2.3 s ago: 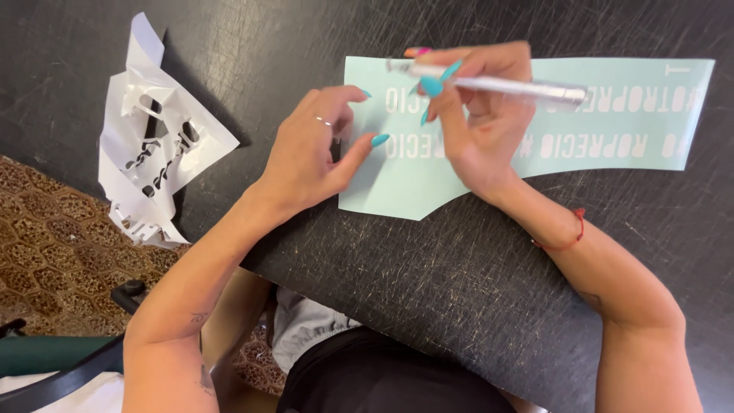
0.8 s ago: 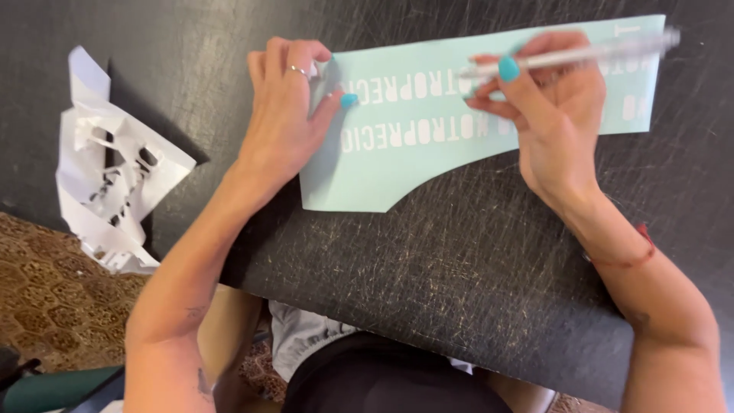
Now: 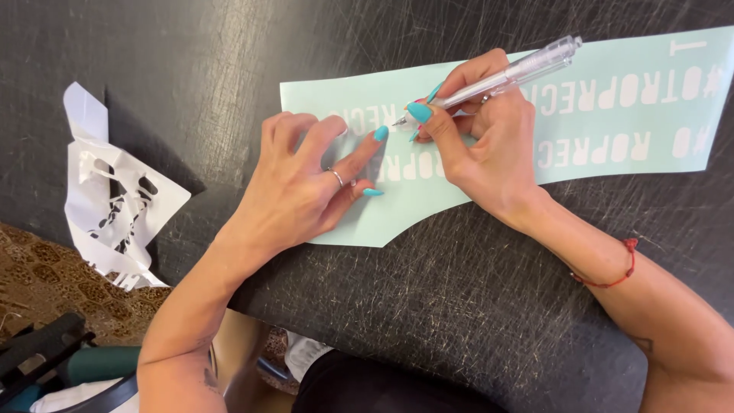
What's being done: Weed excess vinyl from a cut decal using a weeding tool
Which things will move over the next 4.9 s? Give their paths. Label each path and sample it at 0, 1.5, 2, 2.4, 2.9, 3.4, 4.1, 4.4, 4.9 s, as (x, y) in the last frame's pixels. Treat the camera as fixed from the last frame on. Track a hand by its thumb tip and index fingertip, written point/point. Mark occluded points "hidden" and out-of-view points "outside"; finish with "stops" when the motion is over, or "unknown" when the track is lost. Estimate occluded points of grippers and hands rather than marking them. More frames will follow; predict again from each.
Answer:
white and clear weeding pen: (487, 84) (507, 67) (508, 86) (504, 86) (507, 135) (491, 143) (522, 82) (527, 84) (541, 76)
mint green decal sheet with white lettering: (499, 124) (480, 135) stops
left hand: (368, 175)/(378, 138) (262, 103)/(244, 55) (374, 175)/(384, 136) (379, 182)/(387, 141) (376, 174)/(373, 146) (380, 180)/(373, 164) (409, 205)/(401, 139) stops
right hand: (418, 104)/(445, 99) (449, 79)/(479, 69) (432, 106)/(463, 99) (431, 102)/(462, 99) (436, 145)/(457, 134) (424, 167)/(454, 150) (451, 98)/(491, 91) (455, 97)/(494, 91) (472, 77)/(512, 74)

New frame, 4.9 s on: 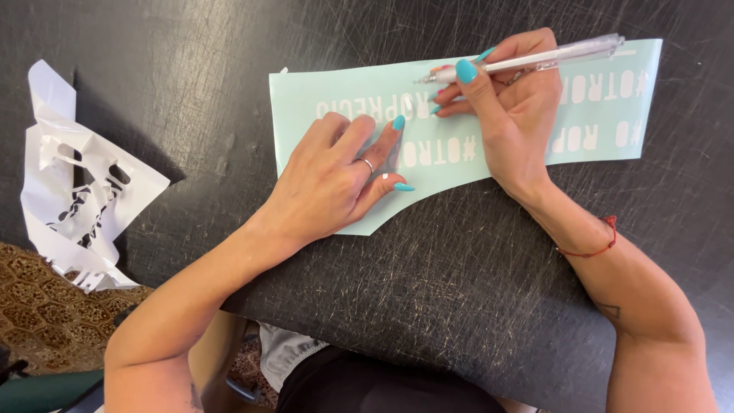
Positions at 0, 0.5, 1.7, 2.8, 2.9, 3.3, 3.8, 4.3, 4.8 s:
white and clear weeding pen: (518, 62) (503, 66) (510, 70) (526, 81) (526, 80) (530, 81) (526, 80) (535, 78) (529, 79)
left hand: (405, 182)/(391, 124) (404, 181)/(391, 125) (386, 139)/(407, 100) (413, 166)/(407, 117) (414, 166)/(404, 118) (410, 165)/(407, 119) (407, 160)/(406, 118) (399, 153)/(409, 112) (409, 148)/(424, 99)
right hand: (460, 63)/(494, 62) (441, 77)/(476, 74) (448, 78)/(479, 78) (463, 88)/(499, 84) (463, 89)/(500, 84) (469, 86)/(504, 83) (462, 88)/(500, 84) (471, 85)/(506, 83) (465, 87)/(499, 84)

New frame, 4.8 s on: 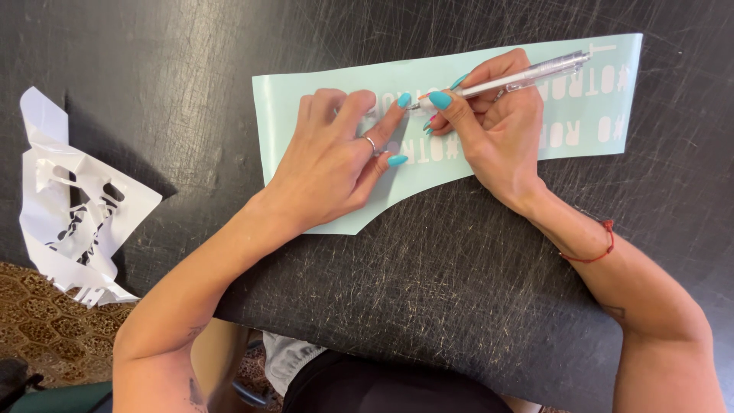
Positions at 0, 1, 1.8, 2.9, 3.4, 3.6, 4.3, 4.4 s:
white and clear weeding pen: (500, 81) (540, 73) (538, 75) (577, 71) (546, 74) (547, 72) (567, 66) (566, 66)
left hand: (390, 153)/(401, 105) (431, 166)/(423, 115) (429, 160)/(422, 117) (423, 82)/(433, 81) (425, 85)/(433, 82) (430, 87)/(440, 85) (429, 145)/(440, 105) (427, 146)/(440, 102)
right hand: (439, 92)/(472, 87) (475, 79)/(512, 77) (476, 83)/(511, 80) (512, 68)/(544, 67) (486, 75)/(519, 75) (485, 74)/(519, 72) (499, 69)/(536, 70) (500, 68)/(536, 71)

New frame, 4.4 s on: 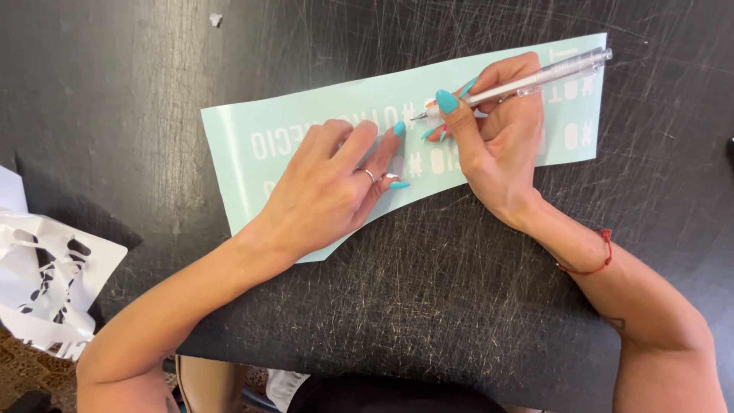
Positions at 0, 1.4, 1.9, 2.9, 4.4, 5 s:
white and clear weeding pen: (512, 86) (514, 86) (515, 87) (615, 52) (559, 60) (567, 63)
left hand: (385, 173)/(391, 129) (386, 171)/(388, 134) (386, 173)/(388, 134) (377, 166)/(384, 160) (417, 180)/(419, 127) (426, 90)/(430, 75)
right hand: (444, 92)/(482, 92) (446, 89)/(484, 86) (450, 91)/(487, 86) (500, 90)/(542, 58) (489, 69)/(529, 63) (491, 68)/(530, 63)

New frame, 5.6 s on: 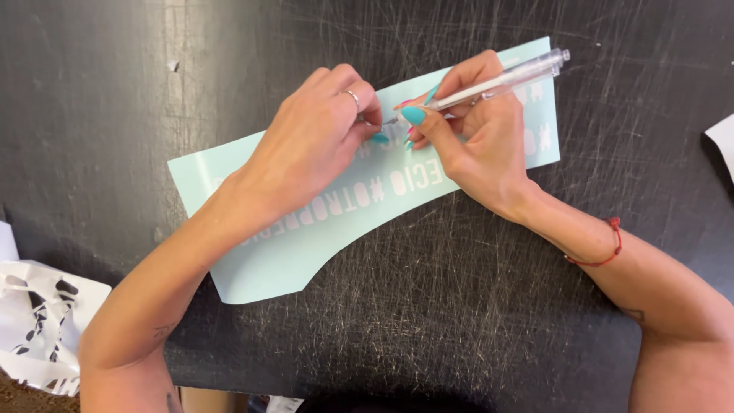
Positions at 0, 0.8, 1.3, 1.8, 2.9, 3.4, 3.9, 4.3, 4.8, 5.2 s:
white and clear weeding pen: (478, 88) (478, 83) (478, 80) (478, 80) (480, 86) (469, 185) (496, 84) (494, 87) (494, 85) (498, 90)
mint green decal sheet with white lettering: (372, 161) (341, 152) (308, 152) stops
left hand: (362, 126)/(370, 125) (351, 279)/(360, 236) (385, 223)/(372, 168) (392, 213)/(380, 149) (386, 208)/(377, 151) (356, 168)/(358, 160) (394, 188)/(387, 153) (387, 184)/(384, 150) (386, 182)/(384, 150) (376, 176)/(385, 148)
right hand: (407, 109)/(443, 98) (557, 20)/(564, 9) (413, 111)/(437, 94) (411, 112)/(440, 98) (413, 112)/(444, 101) (419, 178)/(417, 184) (426, 112)/(459, 100) (425, 114)/(459, 103) (425, 111)/(459, 99) (432, 112)/(467, 102)

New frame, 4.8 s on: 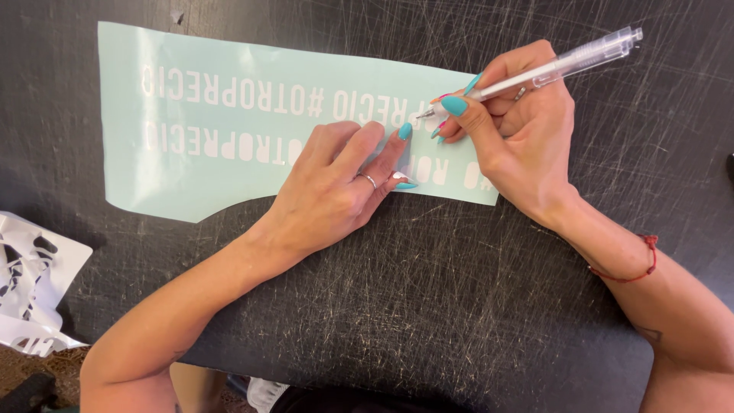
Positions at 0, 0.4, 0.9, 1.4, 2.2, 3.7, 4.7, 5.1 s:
white and clear weeding pen: (528, 76) (532, 81) (525, 81) (577, 71) (570, 68) (578, 76) stops
left hand: (396, 169)/(397, 134) (386, 162)/(399, 132) (395, 165)/(406, 122) (411, 168)/(406, 167) (425, 180)/(423, 137) (436, 186)/(439, 134) (438, 192)/(433, 141) (430, 185)/(436, 140)
right hand: (448, 96)/(487, 86) (456, 98)/(496, 90) (443, 105)/(483, 99) (485, 96)/(522, 81) (488, 81)/(529, 75) (489, 95)/(532, 88) (490, 99)/(531, 90) (495, 98)/(537, 88)

